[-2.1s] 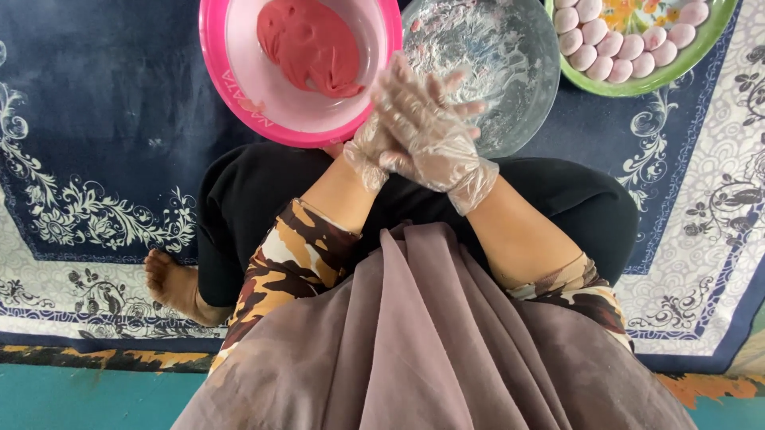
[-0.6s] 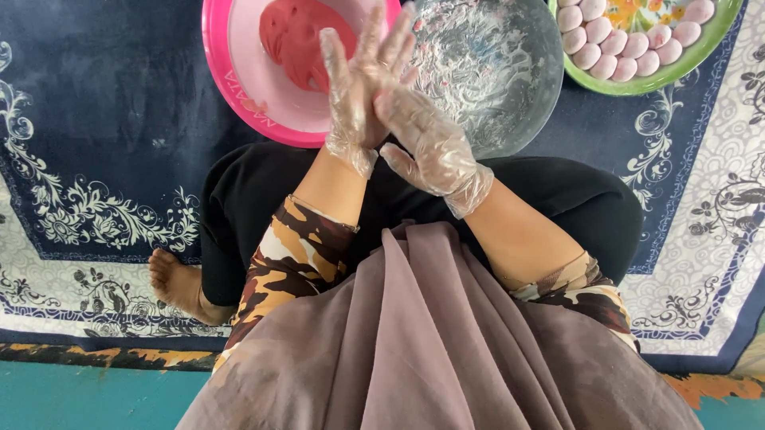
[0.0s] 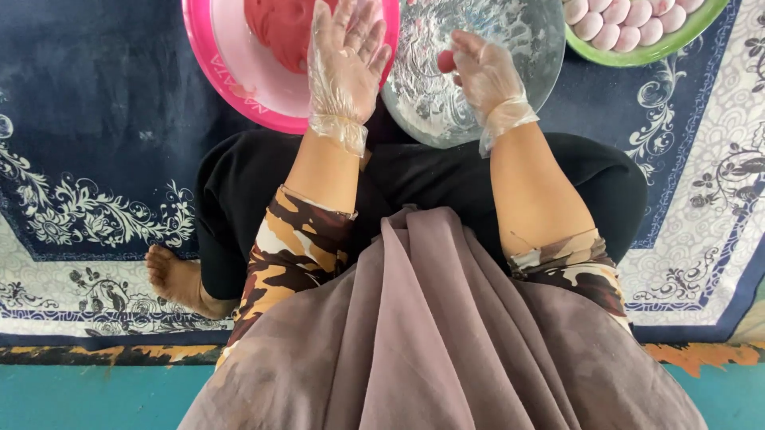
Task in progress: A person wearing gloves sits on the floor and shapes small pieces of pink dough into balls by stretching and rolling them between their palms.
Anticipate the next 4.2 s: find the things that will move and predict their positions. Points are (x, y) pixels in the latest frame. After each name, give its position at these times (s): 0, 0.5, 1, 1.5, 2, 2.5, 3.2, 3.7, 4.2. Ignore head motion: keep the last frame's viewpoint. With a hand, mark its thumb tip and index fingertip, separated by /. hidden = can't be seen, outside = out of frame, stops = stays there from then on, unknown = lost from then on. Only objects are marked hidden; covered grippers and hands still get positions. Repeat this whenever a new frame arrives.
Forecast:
small pink dough ball: (447, 61) (419, 90) (458, 126) (427, 107) (425, 95) (419, 76) (417, 104) (421, 81) (446, 71)
left hand: (318, 13)/outside (336, 11)/outside (343, 12)/(365, 7) (347, 12)/(373, 10) (351, 11)/(374, 6) stops
right hand: (456, 51)/(452, 30) (435, 105)/(412, 90) (480, 121)/(468, 112) (451, 115)/(428, 106) (433, 103)/(431, 96) (438, 94)/(409, 80) (427, 103)/(415, 102) (435, 85)/(412, 78) (456, 76)/(432, 57)

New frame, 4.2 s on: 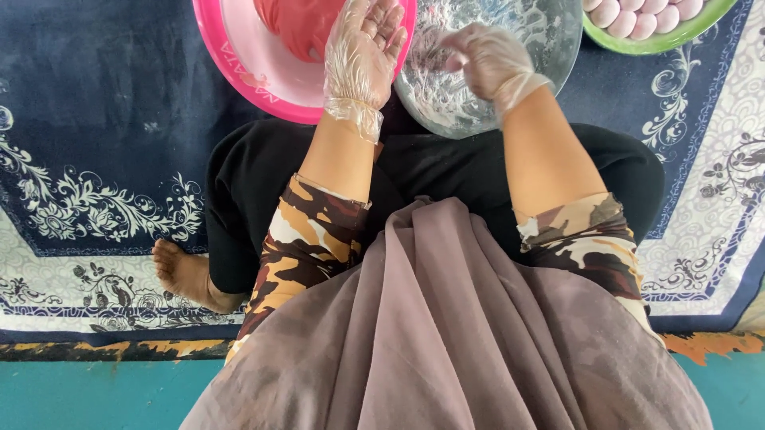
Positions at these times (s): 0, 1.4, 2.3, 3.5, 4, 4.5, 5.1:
small pink dough ball: (454, 61) (497, 3) outside hidden hidden hidden hidden
right hand: (464, 67)/(440, 47) (484, 22)/(485, 5) outside outside (412, 10)/outside (318, 18)/(304, 5) (334, 47)/(347, 47)

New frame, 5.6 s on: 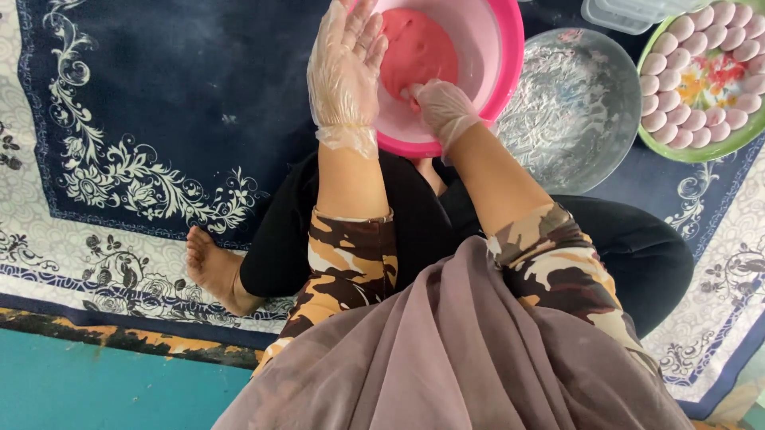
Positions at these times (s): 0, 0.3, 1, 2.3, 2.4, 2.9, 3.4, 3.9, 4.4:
stretchy piece of pink dough: (415, 102) (424, 119) (424, 97) (425, 54) (423, 53) (433, 45) (454, 65) (455, 59) (411, 16)
left hand: (330, 15)/outside (333, 21)/outside (334, 17)/(357, 1) (421, 65)/(426, 30) (422, 64)/(428, 28) (437, 51)/(441, 27) (459, 81)/(457, 41) (466, 80)/(466, 49) (422, 34)/(410, 1)
right hand: (420, 103)/(420, 102) (424, 120)/(429, 122) (436, 103)/(439, 110) (437, 85)/(443, 74) (443, 76)/(449, 66) (464, 71)/(469, 53) (465, 85)/(471, 81) (466, 88)/(468, 84) (435, 69)/(435, 69)

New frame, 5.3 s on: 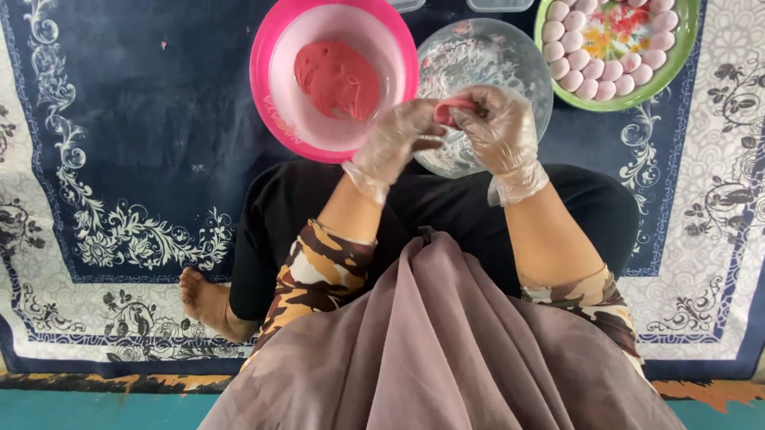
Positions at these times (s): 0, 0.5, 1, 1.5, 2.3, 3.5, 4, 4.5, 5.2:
stretchy piece of pink dough: (452, 110) (432, 113) (439, 110) (450, 103) (450, 108) (434, 104) (438, 114) (454, 104) (436, 107)
left hand: (424, 105)/(445, 106) (440, 116)/(438, 112) (423, 110)/(430, 110) (434, 121)/(431, 119) (447, 120)/(449, 103) (438, 121)/(439, 98) (431, 115)/(433, 118) (435, 122)/(439, 113) (430, 112)/(429, 101)
right hand: (449, 110)/(454, 98) (445, 123)/(448, 99) (457, 110)/(457, 93) (474, 92)/(484, 88) (450, 124)/(448, 101) (438, 130)/(438, 114) (444, 121)/(449, 107) (450, 101)/(481, 103) (435, 117)/(440, 99)

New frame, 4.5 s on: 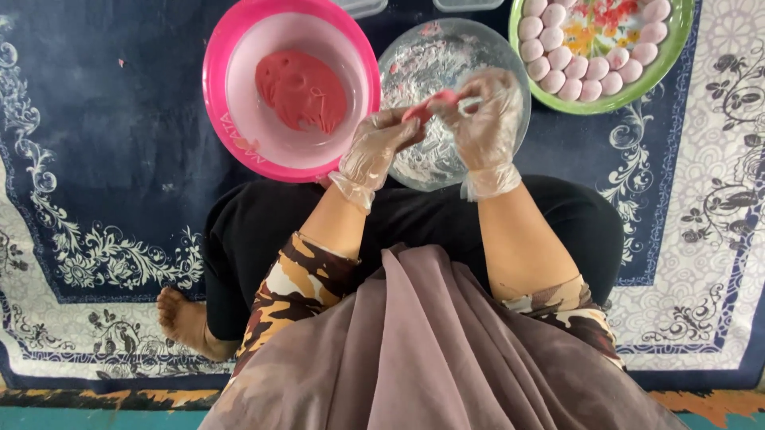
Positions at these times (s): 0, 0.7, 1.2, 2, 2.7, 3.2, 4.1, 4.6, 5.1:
stretchy piece of pink dough: (432, 105) (414, 109) (409, 113) (419, 120) (421, 104) (406, 100) (430, 100) (413, 98) (420, 99)
left hand: (414, 124)/(419, 114) (409, 114)/(409, 103) (409, 119)/(407, 103) (421, 130)/(417, 113) (386, 103)/(396, 110) (406, 117)/(414, 104) (374, 102)/(395, 113) (407, 117)/(414, 104) (401, 106)/(406, 98)
right hand: (426, 102)/(458, 104) (410, 119)/(416, 101) (412, 122)/(407, 116) (417, 134)/(419, 116) (454, 92)/(449, 91) (415, 125)/(415, 107) (480, 80)/(489, 78) (469, 100)/(442, 74) (434, 104)/(450, 88)

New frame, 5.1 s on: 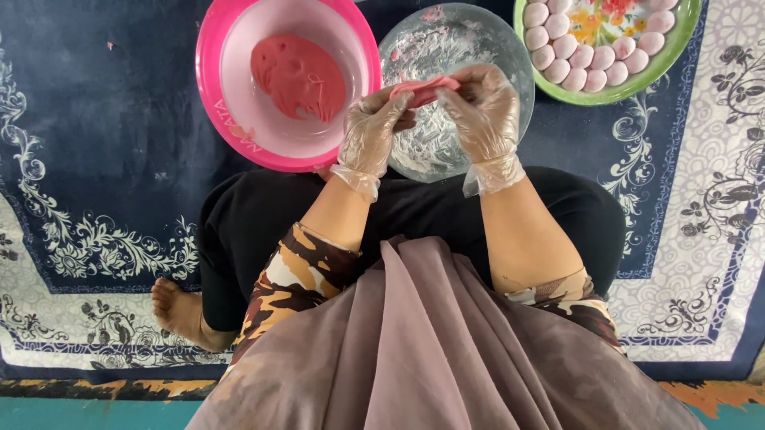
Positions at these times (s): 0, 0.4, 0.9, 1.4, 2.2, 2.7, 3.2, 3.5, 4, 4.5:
stretchy piece of pink dough: (423, 90) (423, 85) (419, 97) (422, 106) (416, 102) (433, 88) (424, 98) (428, 105) (427, 89) (415, 93)
left hand: (404, 96)/(409, 88) (401, 100)/(411, 87) (413, 108)/(422, 89) (424, 124)/(422, 106) (402, 103)/(404, 101) (411, 102)/(425, 91) (414, 108)/(414, 94) (423, 111)/(428, 103) (405, 99)/(414, 89) (408, 100)/(413, 89)
right hand: (437, 95)/(454, 78) (439, 90)/(453, 86) (421, 113)/(424, 90) (431, 122)/(431, 100) (431, 113)/(428, 96) (454, 88)/(473, 77) (425, 114)/(429, 86) (430, 112)/(436, 94) (447, 101)/(447, 69) (432, 98)/(435, 72)

